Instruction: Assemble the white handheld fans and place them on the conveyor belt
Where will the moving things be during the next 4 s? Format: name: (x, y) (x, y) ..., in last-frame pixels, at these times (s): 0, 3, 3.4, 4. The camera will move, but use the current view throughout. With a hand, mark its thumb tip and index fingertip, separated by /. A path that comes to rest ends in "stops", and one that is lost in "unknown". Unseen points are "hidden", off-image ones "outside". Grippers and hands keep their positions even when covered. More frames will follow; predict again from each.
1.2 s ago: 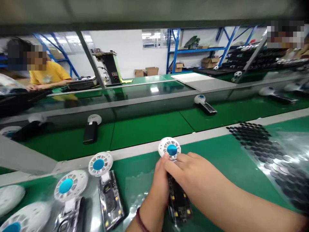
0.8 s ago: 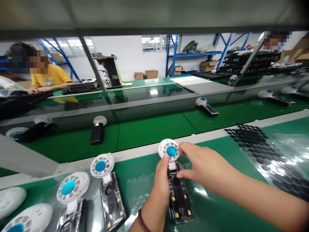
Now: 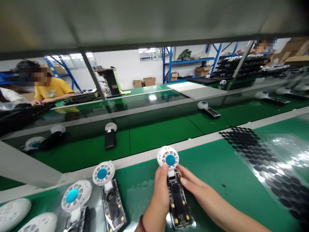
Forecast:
white handheld fan with black handle: (175, 187) (216, 101) stops
white handheld fan with black handle: (111, 135) (171, 164) (173, 163) (173, 160)
left hand: (165, 161)/(175, 167) (157, 160)/(170, 168) (158, 158)/(173, 172) (161, 160)/(167, 159)

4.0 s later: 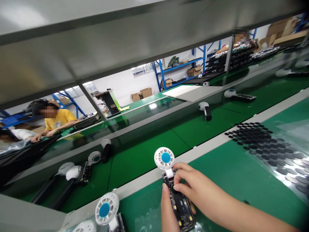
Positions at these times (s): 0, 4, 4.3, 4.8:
white handheld fan with black handle: (174, 188) (227, 110) stops
white handheld fan with black handle: (106, 150) (181, 216) stops
left hand: (167, 182)/(174, 178) (167, 182)/(188, 197) (170, 181)/(184, 191) (171, 179)/(183, 193)

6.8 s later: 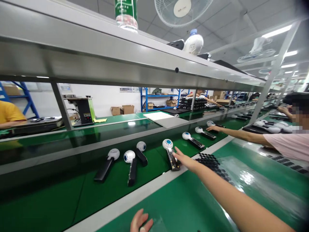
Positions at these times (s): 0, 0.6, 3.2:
white handheld fan with black handle: (171, 155) (195, 148) (195, 148)
right hand: (173, 155)/(172, 152) (214, 194)/(207, 179) outside

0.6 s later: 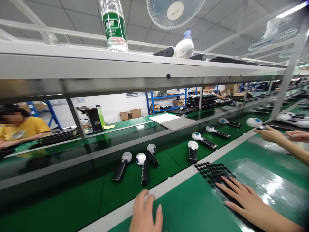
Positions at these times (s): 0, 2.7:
right hand: (225, 202)/(217, 184) outside

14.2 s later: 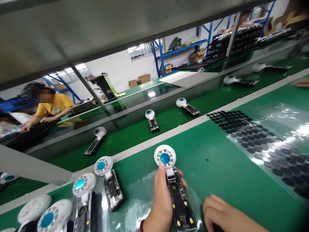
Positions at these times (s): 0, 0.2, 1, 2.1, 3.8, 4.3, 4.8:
white handheld fan with black handle: (175, 188) (175, 185) (175, 182) (171, 181) (149, 117) stops
white handheld fan with black handle: (96, 140) (96, 140) (96, 140) (96, 140) (143, 132) (162, 163) (165, 156)
left hand: (161, 163)/(181, 174) (162, 164)/(180, 174) (168, 165)/(175, 164) (169, 166)/(168, 160) (139, 134)/(150, 138) (175, 163)/(162, 156) (180, 168)/(161, 156)

